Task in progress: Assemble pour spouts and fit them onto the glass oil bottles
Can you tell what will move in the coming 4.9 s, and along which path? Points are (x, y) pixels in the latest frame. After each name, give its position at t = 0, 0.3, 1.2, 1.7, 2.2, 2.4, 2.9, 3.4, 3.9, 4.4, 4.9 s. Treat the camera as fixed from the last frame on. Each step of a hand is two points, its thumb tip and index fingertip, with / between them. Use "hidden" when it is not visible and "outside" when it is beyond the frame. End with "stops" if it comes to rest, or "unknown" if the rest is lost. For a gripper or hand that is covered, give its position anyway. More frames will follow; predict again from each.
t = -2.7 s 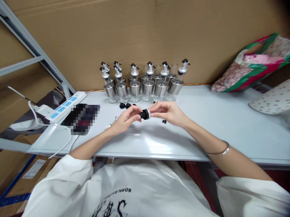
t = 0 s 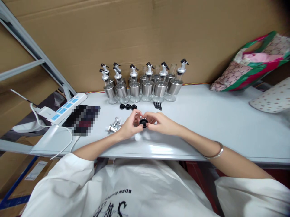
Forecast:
silver pour spout with black stopper: (144, 122) (144, 124) (143, 117) (144, 116) (143, 116) (144, 119) (143, 115) (142, 117) (146, 119) stops
black spout lever cap: (160, 106) (160, 106) (160, 106) (160, 106) (160, 106) (161, 106) (162, 107) (164, 110) (148, 109) (147, 110) (147, 110)
left hand: (145, 127)/(142, 118) (143, 129)/(140, 120) (142, 120)/(138, 115) (146, 121)/(142, 114) (146, 125)/(145, 116) (146, 125)/(145, 119) (145, 123)/(146, 114) (145, 122)/(145, 116) (147, 127)/(150, 120) stops
right hand: (147, 126)/(144, 124) (146, 127)/(144, 125) (145, 120)/(145, 117) (147, 120)/(143, 114) (146, 120)/(147, 118) (154, 110)/(154, 111) (165, 109)/(164, 111) (169, 110)/(169, 111) (150, 113)/(154, 113) (148, 114)/(150, 112) (148, 115)/(148, 112)

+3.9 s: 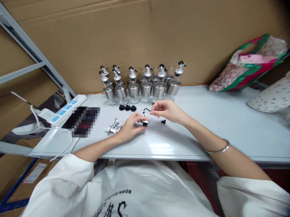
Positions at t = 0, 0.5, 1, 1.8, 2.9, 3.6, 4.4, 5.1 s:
silver pour spout with black stopper: (145, 120) (145, 120) (146, 120) (145, 120) (148, 127) (146, 123) (145, 118) (145, 118)
black spout lever cap: (147, 110) (146, 111) (146, 111) (145, 113) (149, 120) (146, 115) (144, 111) (145, 111)
left hand: (147, 128)/(149, 121) (147, 128)/(149, 121) (148, 128)/(148, 121) (148, 129)/(149, 122) (148, 134)/(149, 131) (149, 133)/(149, 124) (146, 126)/(147, 120) (146, 127)/(150, 118)
right hand: (149, 114)/(153, 114) (148, 115)/(149, 113) (147, 116)/(147, 113) (146, 118)/(148, 116) (151, 126)/(145, 127) (147, 119)/(149, 124) (147, 114)/(142, 110) (147, 113)/(142, 109)

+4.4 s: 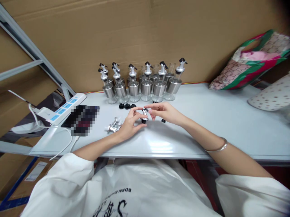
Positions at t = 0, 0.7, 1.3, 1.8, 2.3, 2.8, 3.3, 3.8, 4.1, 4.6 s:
silver pour spout with black stopper: (145, 117) (145, 117) (145, 118) (145, 118) (145, 121) (146, 125) (147, 125) (147, 123) (151, 121) (151, 121)
black spout lever cap: (145, 110) (146, 109) (145, 110) (146, 110) (146, 113) (147, 117) (147, 117) (146, 114) (145, 117) (145, 118)
left hand: (146, 125)/(147, 118) (146, 125)/(150, 117) (147, 126)/(149, 118) (147, 126)/(149, 118) (148, 129)/(148, 122) (149, 134)/(150, 127) (148, 133)/(150, 129) (149, 132)/(146, 117) (145, 122)/(146, 116) (144, 121)/(146, 116)
right hand: (147, 112)/(142, 109) (148, 112)/(142, 108) (148, 112)/(143, 110) (148, 113)/(144, 110) (148, 115)/(145, 118) (150, 119)/(141, 119) (149, 122)/(141, 122) (147, 118)/(143, 123) (146, 116)/(147, 124) (146, 112)/(145, 123)

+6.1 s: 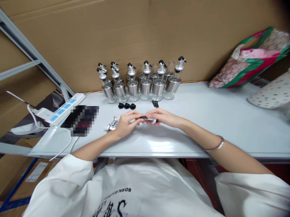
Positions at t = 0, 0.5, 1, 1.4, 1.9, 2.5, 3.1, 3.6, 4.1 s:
left hand: (143, 120)/(147, 117) (143, 121)/(148, 115) (145, 122)/(147, 119) (146, 123)/(146, 120) (146, 123)/(146, 120) (145, 123)/(145, 120) (145, 123)/(145, 119) (144, 122)/(144, 117) (141, 118)/(141, 115)
right hand: (145, 117)/(143, 124) (145, 114)/(146, 124) (145, 116)/(149, 125) (146, 117)/(149, 126) (146, 117)/(150, 126) (148, 122)/(148, 127) (148, 122)/(149, 126) (145, 115)/(149, 124) (144, 112)/(140, 115)

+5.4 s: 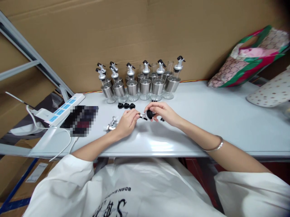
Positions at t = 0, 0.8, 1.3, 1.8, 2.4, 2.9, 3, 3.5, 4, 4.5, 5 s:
silver pour spout with black stopper: (149, 114) (145, 117) (142, 120) (141, 120) (145, 116) (144, 111) (143, 113) (142, 113) (153, 99) (161, 95) (176, 89)
black spout lever cap: (143, 117) hidden hidden hidden (142, 108) (143, 106) (141, 110) (140, 110) (157, 94) (166, 89) (192, 83)
glass oil bottle with steel sleeve: (128, 80) (128, 80) (128, 80) (128, 80) (128, 80) (128, 80) (128, 80) (128, 80) (128, 80) (127, 72) (134, 77)
left hand: (140, 115)/(140, 119) (144, 119)/(139, 124) (141, 122)/(136, 124) (140, 123)/(136, 124) (141, 117)/(141, 117) (143, 128)/(144, 134) (144, 133)/(149, 135) (143, 137)/(151, 136) (124, 64)/(130, 58) (130, 55)/(125, 51) outside/(117, 38)
right hand: (148, 110)/(146, 113) (144, 113)/(146, 117) (144, 113)/(144, 119) (144, 123)/(140, 119) (142, 121)/(144, 116) (143, 120)/(138, 116) (140, 128)/(136, 119) (141, 124)/(136, 117) (154, 106)/(144, 97) (160, 102)/(153, 92) (166, 104)/(182, 80)

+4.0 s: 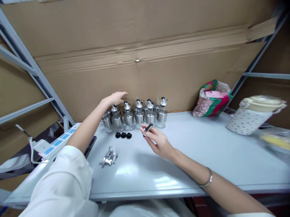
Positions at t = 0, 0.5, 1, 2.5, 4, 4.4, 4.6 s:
silver pour spout with black stopper: (146, 131) (151, 128) (160, 125) (144, 136) (145, 142) (125, 108) (123, 102)
black spout lever cap: (149, 127) (155, 124) (171, 121) (145, 129) (145, 135) (123, 102) (121, 96)
glass oil bottle with steel sleeve: (126, 112) (125, 107) (128, 125) (143, 157) (144, 160) (129, 124) (126, 118)
left hand: (123, 101)/(127, 96) (127, 95)/(124, 92) (110, 92)/(119, 99) (149, 151)/(143, 131) (148, 153)/(142, 142) (132, 115)/(124, 109) (129, 105)/(121, 100)
right hand: (147, 137)/(138, 130) (152, 134)/(144, 127) (156, 136)/(162, 120) (149, 144)/(140, 138) (150, 150)/(141, 145) (157, 130)/(153, 121) (155, 131)/(150, 124)

